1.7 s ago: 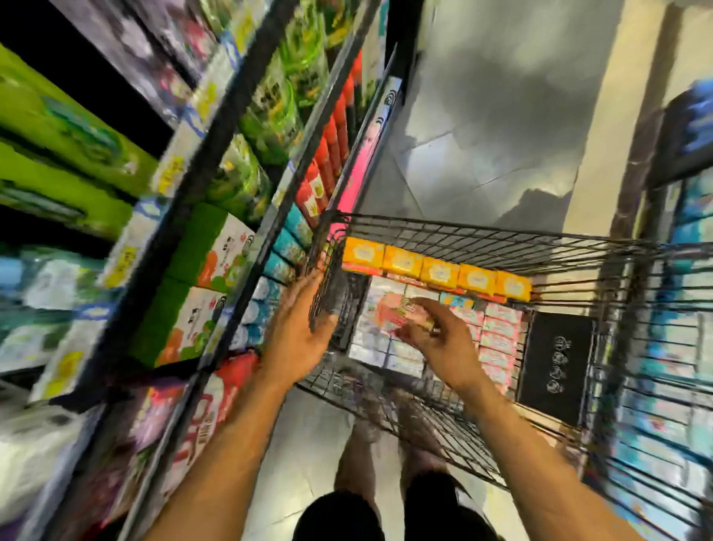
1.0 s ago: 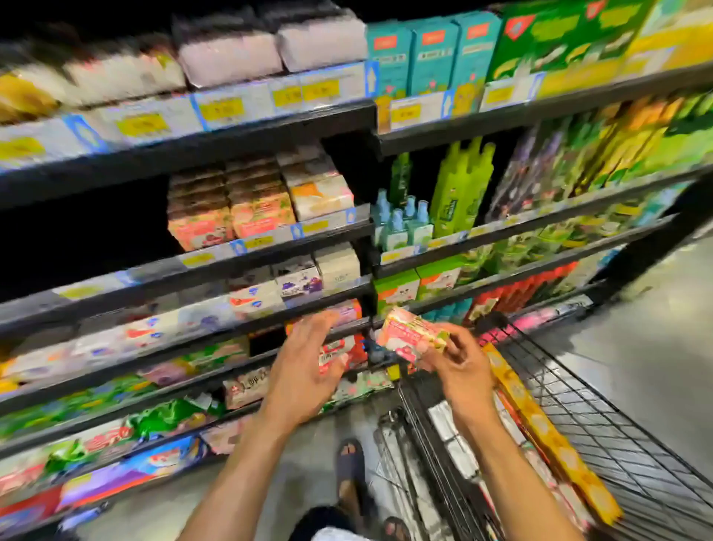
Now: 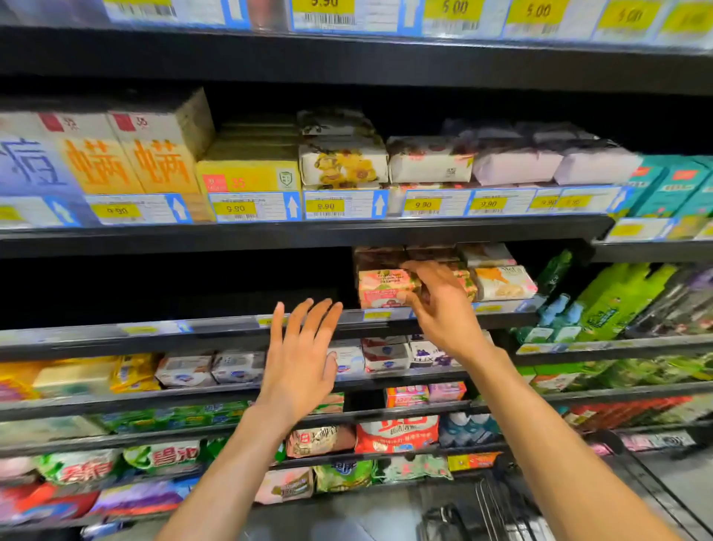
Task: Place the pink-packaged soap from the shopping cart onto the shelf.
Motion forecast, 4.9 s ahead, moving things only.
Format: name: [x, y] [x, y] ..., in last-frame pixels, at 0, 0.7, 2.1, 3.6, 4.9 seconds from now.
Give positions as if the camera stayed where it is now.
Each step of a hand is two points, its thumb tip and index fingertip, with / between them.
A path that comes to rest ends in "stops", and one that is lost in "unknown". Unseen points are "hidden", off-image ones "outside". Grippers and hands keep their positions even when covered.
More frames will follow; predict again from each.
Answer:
pink Goat Soap box: hidden hidden outside outside [261, 464]
pink Goat Soap box: hidden hidden outside outside [413, 484]
left hand: [331, 356]/[332, 306] [327, 359]/[332, 308] outside outside [248, 471]/[258, 433]
right hand: [403, 293]/[403, 268] [409, 300]/[406, 278] outside outside [417, 493]/[420, 473]

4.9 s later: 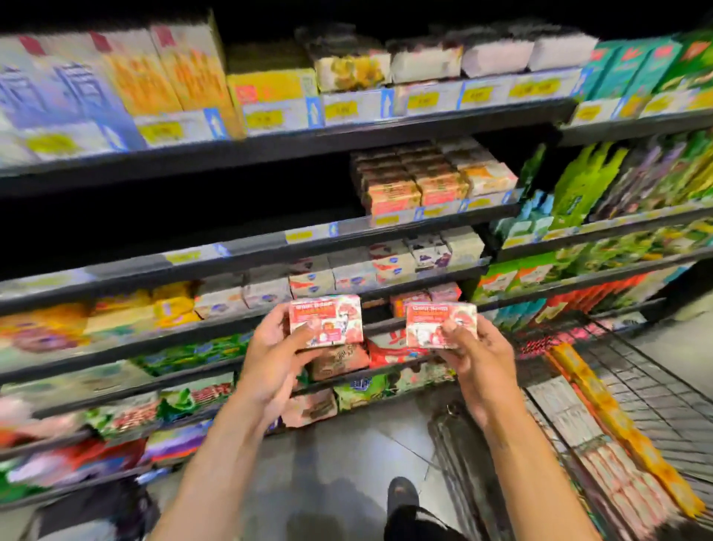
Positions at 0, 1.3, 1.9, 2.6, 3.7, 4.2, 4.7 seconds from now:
pink Goat Soap box: [326, 320] [321, 182] [321, 177] hidden [329, 157] [329, 157] hidden
pink Goat Soap box: [440, 325] [404, 261] [389, 249] [332, 188] [329, 176] stops
left hand: [317, 328]/[314, 309] [312, 189]/[308, 168] [310, 182]/[306, 153] [315, 190]/[313, 169] [318, 184]/[314, 157] [321, 190]/[314, 162] [376, 305]/[371, 275]
right hand: [444, 328]/[444, 317] [409, 261]/[416, 251] [393, 250]/[401, 238] [359, 246]/[364, 224] [365, 258]/[361, 234] [368, 262]/[366, 235] [428, 319]/[439, 285]

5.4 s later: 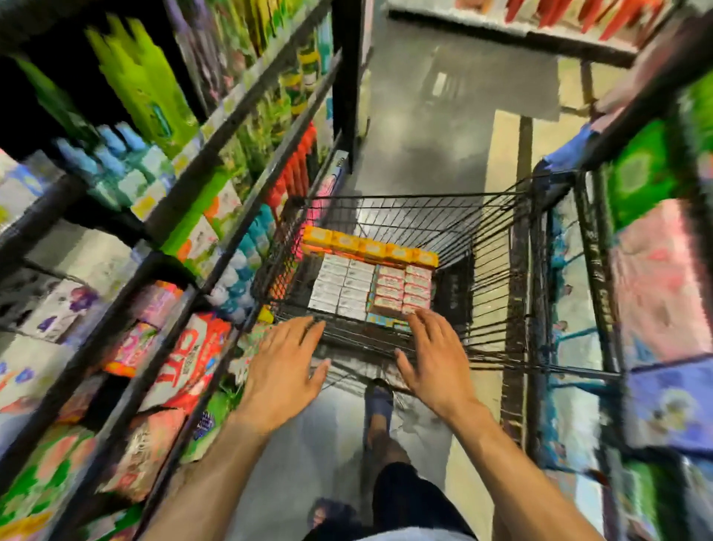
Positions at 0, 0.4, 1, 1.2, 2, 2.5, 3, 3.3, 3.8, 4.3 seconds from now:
pink Goat Soap box: [387, 303] [387, 303] [387, 303] [392, 310] [322, 271] [62, 467] outside outside outside outside
pink Goat Soap box: [413, 310] [413, 310] [413, 310] [411, 313] [394, 264] [203, 343] outside outside outside outside
left hand: [327, 362]/[319, 327] [383, 300]/[379, 284] [377, 320]/[384, 303] [376, 328]/[382, 305] [323, 282]/[314, 267] [59, 483]/[40, 469] outside outside outside outside
right hand: [396, 348]/[411, 313] [429, 308]/[436, 289] [420, 330]/[418, 313] [417, 326]/[418, 311] [391, 274]/[392, 255] [200, 355]/[211, 325] outside outside outside outside

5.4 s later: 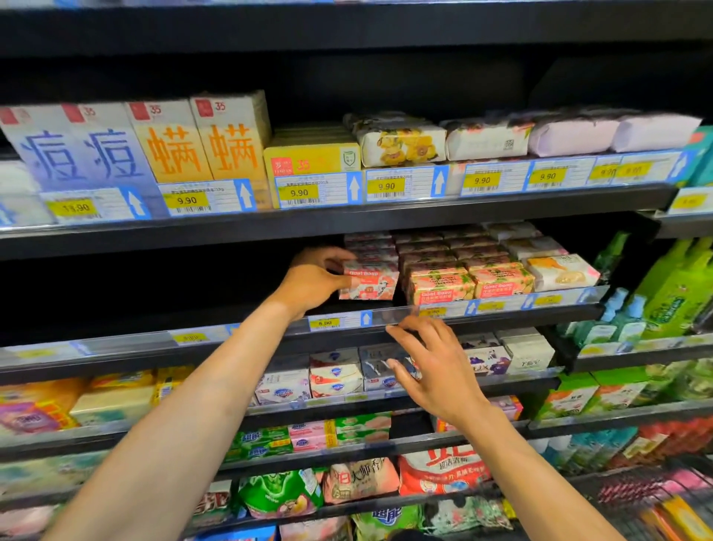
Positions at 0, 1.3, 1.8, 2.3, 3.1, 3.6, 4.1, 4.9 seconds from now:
pink Goat Soap box: hidden hidden hidden outside outside outside [658, 527] [386, 297]
pink Goat Soap box: hidden hidden hidden outside outside outside outside [500, 423]
left hand: [357, 282]/[356, 259] [405, 397]/[414, 359] outside outside outside outside [629, 540]/[629, 513] [371, 305]/[362, 280]
right hand: [392, 359]/[393, 328] [484, 470]/[500, 419] outside outside outside outside outside [508, 430]/[506, 406]

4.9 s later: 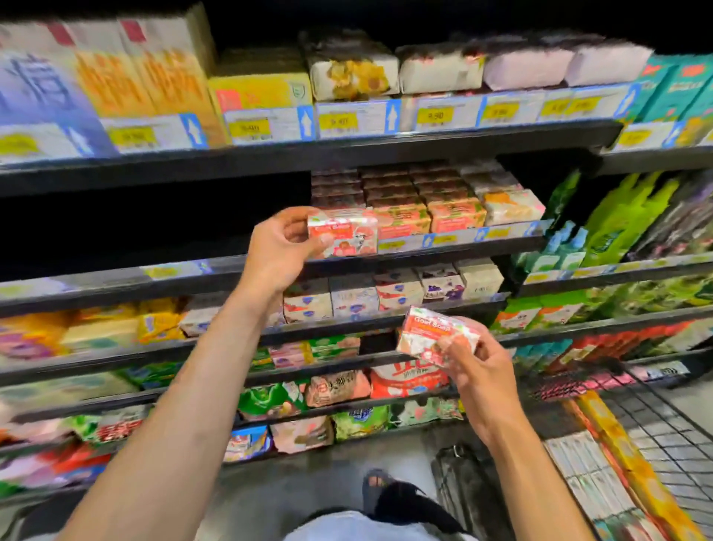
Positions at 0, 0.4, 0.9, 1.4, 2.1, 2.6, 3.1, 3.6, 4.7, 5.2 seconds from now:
pink Goat Soap box: [439, 338] [416, 317] [388, 302] [333, 260] [278, 201] [285, 194] [287, 194] [286, 193] [284, 191] [285, 185]
left hand: [330, 241]/[321, 218] [324, 233]/[313, 209] [329, 236]/[318, 214] [321, 273]/[322, 240] [261, 211]/[260, 188] [275, 200]/[274, 185] [300, 173]/[302, 159] [326, 175]/[335, 167] [270, 192]/[278, 173] [278, 188]/[280, 164]
right hand: [441, 343]/[444, 325] [414, 316]/[422, 301] [387, 307]/[397, 289] [332, 269]/[345, 243] [323, 278]/[326, 259] [327, 282]/[328, 263] stops

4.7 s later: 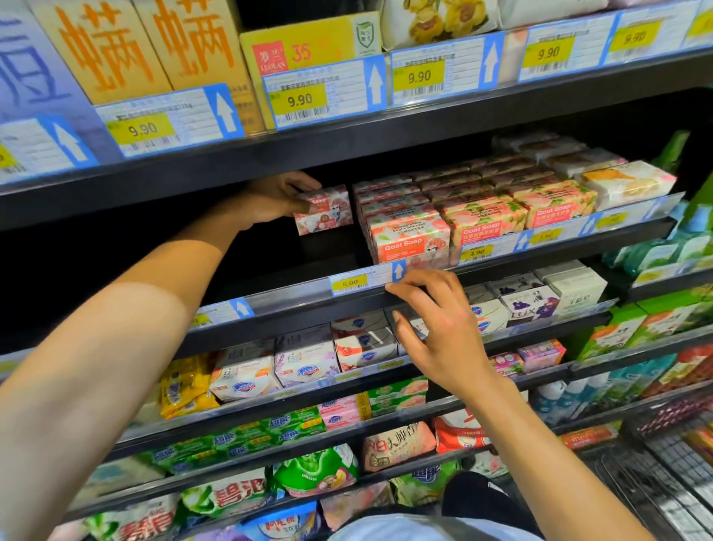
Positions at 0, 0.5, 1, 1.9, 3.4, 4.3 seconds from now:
pink Goat Soap box: [323, 210] [325, 202] [329, 194] stops
pink Goat Soap box: hidden hidden hidden outside outside [471, 415]
pink Goat Soap box: hidden hidden hidden outside outside [615, 381]
left hand: [307, 212]/[314, 191] [317, 205]/[314, 180] [432, 345]/[435, 302] outside outside [460, 425]/[448, 394]
right hand: [402, 309]/[397, 285] [402, 313]/[398, 284] [526, 415]/[547, 360] outside outside [632, 387]/[628, 363]

